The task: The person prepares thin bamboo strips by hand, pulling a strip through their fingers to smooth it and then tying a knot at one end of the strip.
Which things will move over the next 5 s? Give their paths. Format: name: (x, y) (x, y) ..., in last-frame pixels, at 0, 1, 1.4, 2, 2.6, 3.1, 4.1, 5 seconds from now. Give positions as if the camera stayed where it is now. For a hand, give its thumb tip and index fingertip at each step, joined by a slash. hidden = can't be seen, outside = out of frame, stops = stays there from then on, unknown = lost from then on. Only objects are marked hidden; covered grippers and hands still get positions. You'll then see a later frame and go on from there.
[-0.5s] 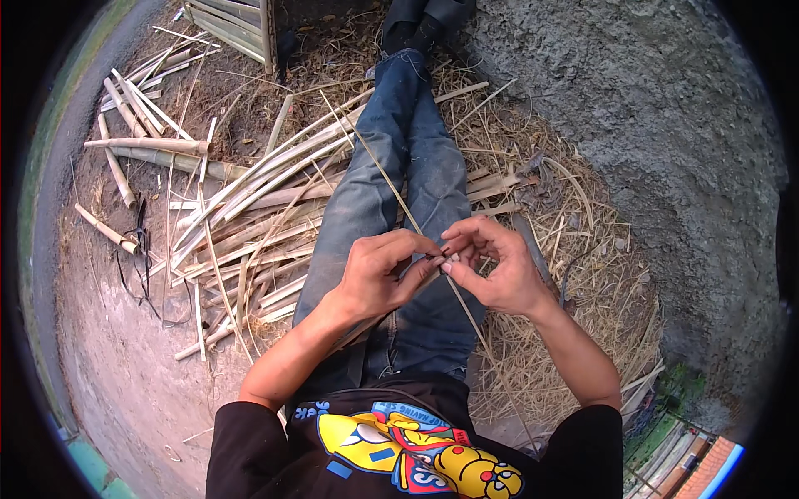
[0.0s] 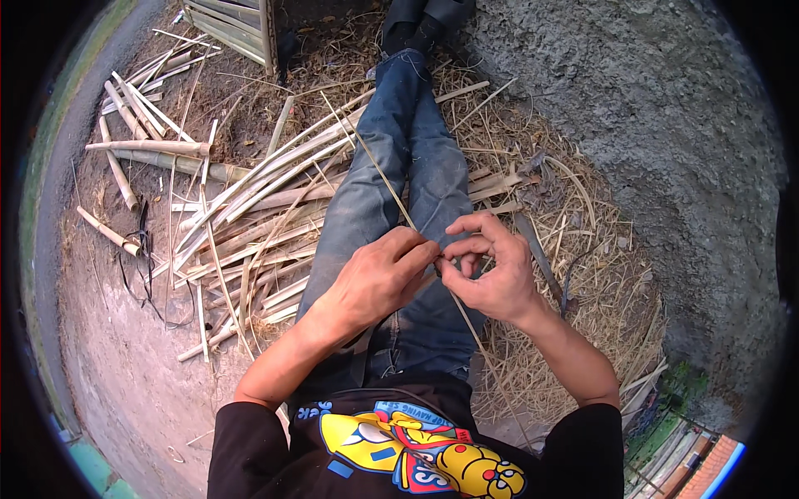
long flat bamboo stick: (356, 334) (344, 336) (334, 336) (332, 329) (377, 301) (410, 263) (769, 262) (638, 240)
thin flexible bamboo strip: (431, 253) (418, 268) (398, 233) (396, 226) (393, 222) (402, 183) hidden hidden
left hand: (428, 267)/(437, 248) (420, 261)/(412, 269) (419, 261)/(411, 269) (410, 255)/(402, 263) (405, 277)/(408, 281) (404, 234)/(402, 240) (438, 165)/(423, 124) (338, 149)/(350, 90)
right hand: (446, 260)/(452, 227) (436, 273)/(433, 254) (434, 269)/(428, 257) (451, 276)/(442, 252) (456, 285)/(465, 262) (501, 261)/(512, 246) (764, 198)/(758, 184) (727, 378)/(731, 369)

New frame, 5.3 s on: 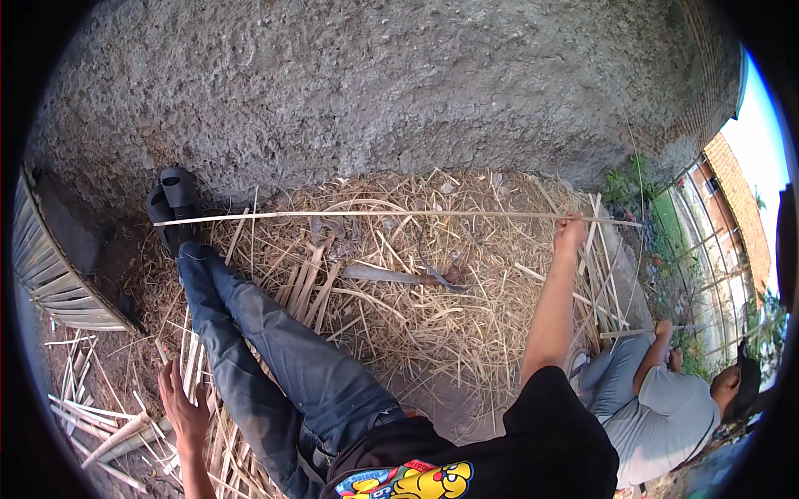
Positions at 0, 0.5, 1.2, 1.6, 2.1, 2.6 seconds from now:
long flat bamboo stick: (412, 213) (404, 229) (318, 232) (307, 216) stops
left hand: (194, 383)/(174, 353) (207, 395)/(189, 365) (228, 422)/(208, 397) (227, 440)/(204, 418) (237, 444)/(218, 435) (252, 448)/(236, 442)
right hand: (584, 208)/(580, 206) (488, 235)/(490, 232) (359, 225)/(352, 226) (376, 204)/(377, 206) (430, 294)/(439, 275) (423, 306)/(430, 285)

